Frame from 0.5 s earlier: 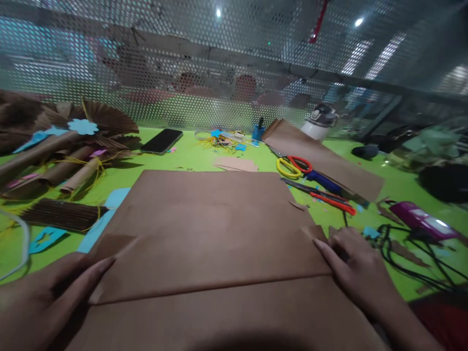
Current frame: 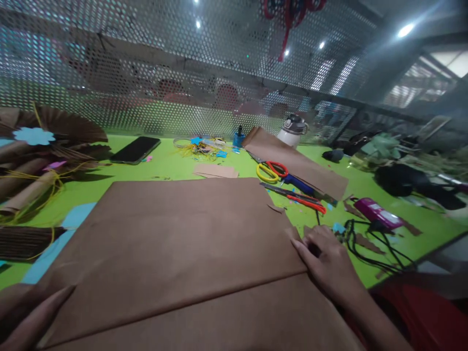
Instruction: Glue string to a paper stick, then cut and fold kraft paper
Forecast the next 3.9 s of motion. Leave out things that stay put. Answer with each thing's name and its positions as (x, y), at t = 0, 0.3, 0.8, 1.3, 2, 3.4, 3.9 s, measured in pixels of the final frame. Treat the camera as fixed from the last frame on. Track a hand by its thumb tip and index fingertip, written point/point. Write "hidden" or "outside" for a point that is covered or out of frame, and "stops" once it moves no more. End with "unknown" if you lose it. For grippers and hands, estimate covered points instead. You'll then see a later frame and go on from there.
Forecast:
large kraft paper sheet: (186, 239) (199, 236) (200, 240) (199, 239) (197, 240) (191, 246) (193, 248)
right hand: (296, 241)/(308, 254) (296, 243)/(307, 256) (297, 252)/(304, 254) (295, 251)/(306, 256) (295, 247)/(304, 255) (274, 274)/(261, 255) outside/(194, 312)

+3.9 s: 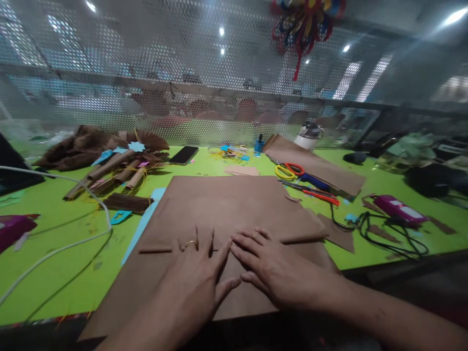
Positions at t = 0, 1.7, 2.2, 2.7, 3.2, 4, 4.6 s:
orange utility knife: (316, 194) (316, 194) (316, 194) (302, 186) (331, 220) (350, 247) (353, 249)
left hand: (234, 279)/(231, 243) (222, 271)/(235, 250) (242, 257)/(236, 261) (262, 237)/(251, 221) (261, 228)/(251, 218) (279, 241)/(284, 230) (277, 239)/(283, 229)
right hand: (244, 280)/(230, 249) (248, 271)/(235, 244) (307, 207)/(303, 208) (311, 192)/(308, 191) (335, 226)/(323, 220) (358, 254)/(337, 238) (360, 254)/(338, 239)

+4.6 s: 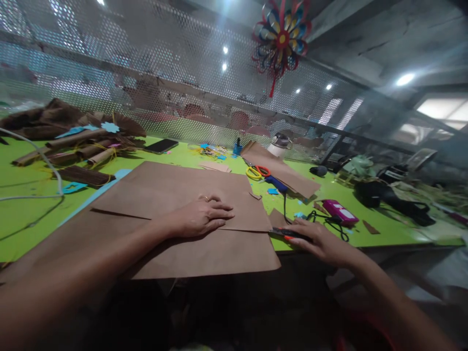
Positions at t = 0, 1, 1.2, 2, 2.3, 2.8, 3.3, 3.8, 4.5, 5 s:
orange utility knife: (287, 235) (282, 238) (278, 238) (267, 238) (259, 237) (253, 238) (271, 237) (267, 243) (242, 244) (228, 251)
left hand: (225, 223)/(234, 217) (225, 222)/(235, 217) (225, 223)/(235, 218) (225, 222)/(235, 218) (225, 222)/(235, 217) (227, 220)/(234, 219) (224, 225)/(226, 230) (223, 225)/(228, 228) stops
right hand: (293, 240)/(281, 231) (290, 244)/(278, 235) (283, 241)/(273, 234) (277, 244)/(269, 240) (265, 240)/(260, 238) (262, 240)/(256, 236) (279, 240)/(270, 231) (279, 245)/(268, 233) (251, 243)/(244, 235) (240, 247)/(235, 238)

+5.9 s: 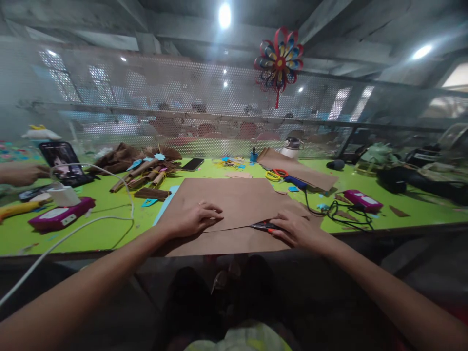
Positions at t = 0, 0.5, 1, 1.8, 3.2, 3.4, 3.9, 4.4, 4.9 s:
large kraft paper sheet: (238, 207) (236, 206) (233, 208) (239, 218) (244, 218) (244, 218) (239, 218) stops
orange utility knife: (267, 227) (257, 231) (235, 232) (239, 232) (208, 236) (208, 237) (213, 247) (197, 251) (187, 256)
kraft paper strip: hidden hidden hidden (246, 209) (241, 206) (244, 210) (229, 220) stops
left hand: (216, 221)/(224, 220) (215, 221)/(224, 220) (216, 222)/(224, 220) (197, 223)/(202, 225) (193, 224)/(202, 221) (194, 223)/(203, 221) (192, 235)/(199, 233) stops
right hand: (273, 232)/(268, 230) (266, 236)/(261, 233) (244, 236)/(245, 234) (249, 236)/(245, 233) (220, 240)/(224, 241) (220, 241)/(221, 239) (233, 250)/(230, 249) (216, 253)/(216, 252) (208, 260)/(205, 256)

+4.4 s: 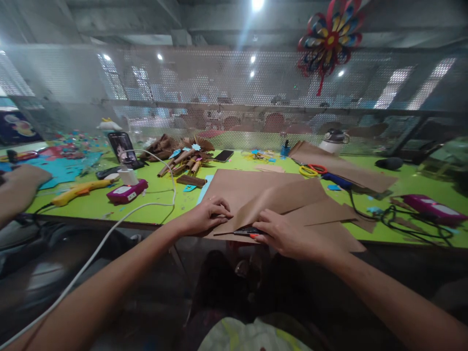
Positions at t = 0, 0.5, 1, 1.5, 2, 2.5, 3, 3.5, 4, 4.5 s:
large kraft paper sheet: (278, 210) (277, 212) (270, 206) (261, 202) (268, 198) stops
orange utility knife: (249, 233) (242, 237) (294, 176) (276, 169) (287, 167) (287, 167) (287, 167) (287, 167) (287, 167) hidden
kraft paper strip: (267, 205) (266, 207) (268, 213) (268, 211) (278, 205) (276, 179) (259, 169) (268, 167) (271, 172) (276, 174)
left hand: (229, 220)/(235, 220) (229, 219)/(234, 220) (230, 222)/(232, 217) (235, 227)/(236, 207) (227, 216)/(230, 198) (252, 185)/(240, 198) (239, 151)/(242, 150) (266, 174)/(269, 174) (270, 177)/(272, 179) (274, 184)/(272, 182)
right hand: (256, 239)/(255, 238) (249, 244)/(245, 240) (298, 184)/(291, 181) (279, 190)/(278, 186) (286, 207)/(292, 200) (295, 180)/(289, 176) (278, 178)/(276, 178) (287, 164)/(280, 168) (291, 158)/(290, 146) (286, 158)/(282, 163)

